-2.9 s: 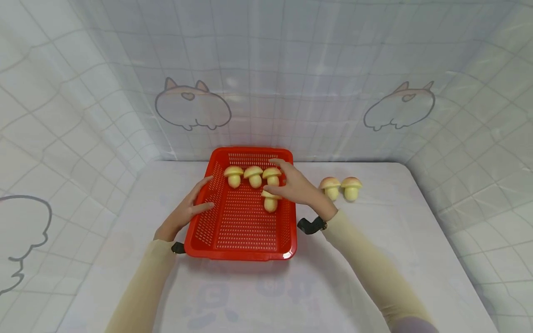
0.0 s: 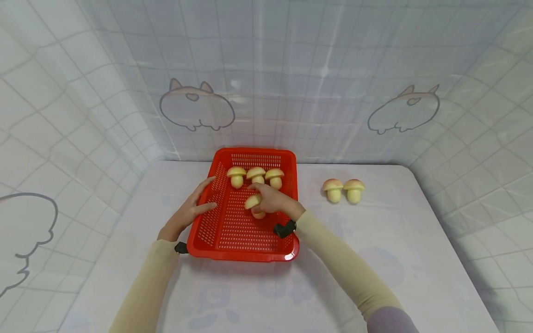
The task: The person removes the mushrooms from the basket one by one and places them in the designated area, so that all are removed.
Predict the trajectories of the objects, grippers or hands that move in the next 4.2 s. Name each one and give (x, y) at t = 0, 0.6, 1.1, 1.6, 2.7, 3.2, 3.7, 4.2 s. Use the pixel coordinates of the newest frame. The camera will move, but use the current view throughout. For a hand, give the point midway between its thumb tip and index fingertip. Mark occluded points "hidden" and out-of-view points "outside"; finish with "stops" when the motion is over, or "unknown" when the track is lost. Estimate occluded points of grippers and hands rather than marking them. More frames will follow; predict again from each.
yellow toy mushroom: (255, 205) (249, 209) (248, 211) (247, 212) (249, 203) (253, 198) (258, 189) (264, 182)
right hand: (242, 200) (240, 205) (237, 208) (237, 208) (240, 199) (244, 193) (250, 185) (258, 179)

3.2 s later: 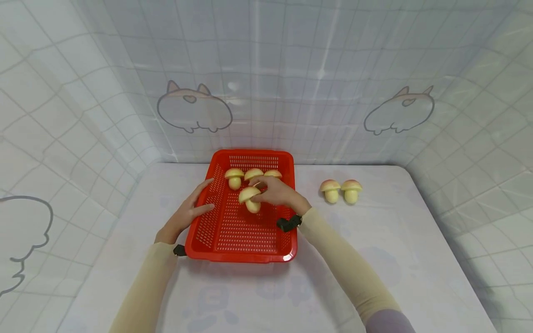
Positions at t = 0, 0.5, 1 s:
yellow toy mushroom: (251, 199) (256, 190) (262, 183)
right hand: (242, 194) (248, 186) (256, 180)

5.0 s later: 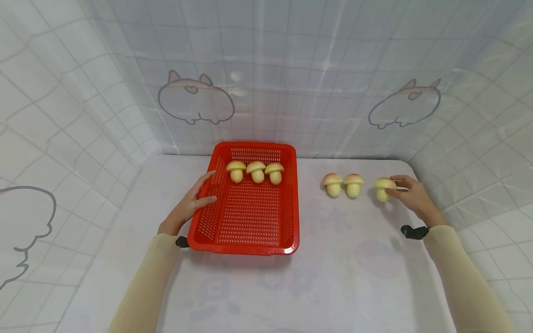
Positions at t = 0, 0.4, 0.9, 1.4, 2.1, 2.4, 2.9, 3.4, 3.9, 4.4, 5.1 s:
right hand: (383, 184) (381, 185) (378, 184) (375, 182) (375, 180) (376, 180) (374, 181) (373, 181) (374, 183) (377, 182) (376, 173)

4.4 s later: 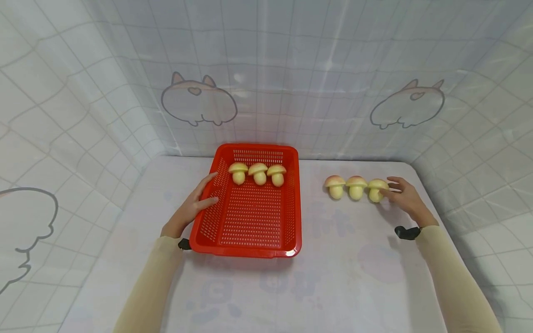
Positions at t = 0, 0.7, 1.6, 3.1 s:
right hand: (380, 184) (379, 175) (327, 157) (248, 156)

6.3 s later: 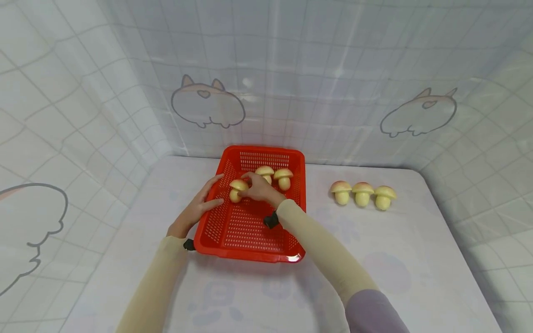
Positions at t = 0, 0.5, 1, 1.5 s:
yellow toy mushroom: (237, 190) (239, 189) (242, 176) (254, 166)
right hand: (231, 186) (229, 183) (234, 170) (247, 159)

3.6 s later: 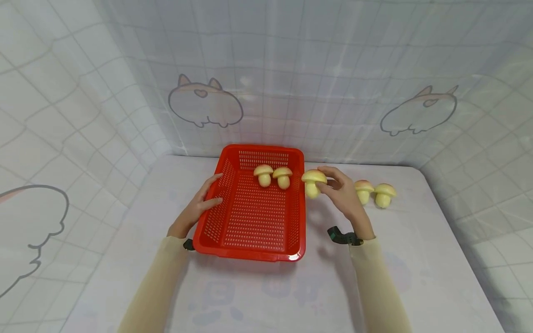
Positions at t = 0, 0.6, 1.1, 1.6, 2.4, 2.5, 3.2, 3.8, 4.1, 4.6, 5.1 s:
yellow toy mushroom: (313, 182) (329, 195) (339, 202) (343, 205) (342, 212) stops
right hand: (311, 177) (329, 190) (339, 199) (343, 202) (342, 207) stops

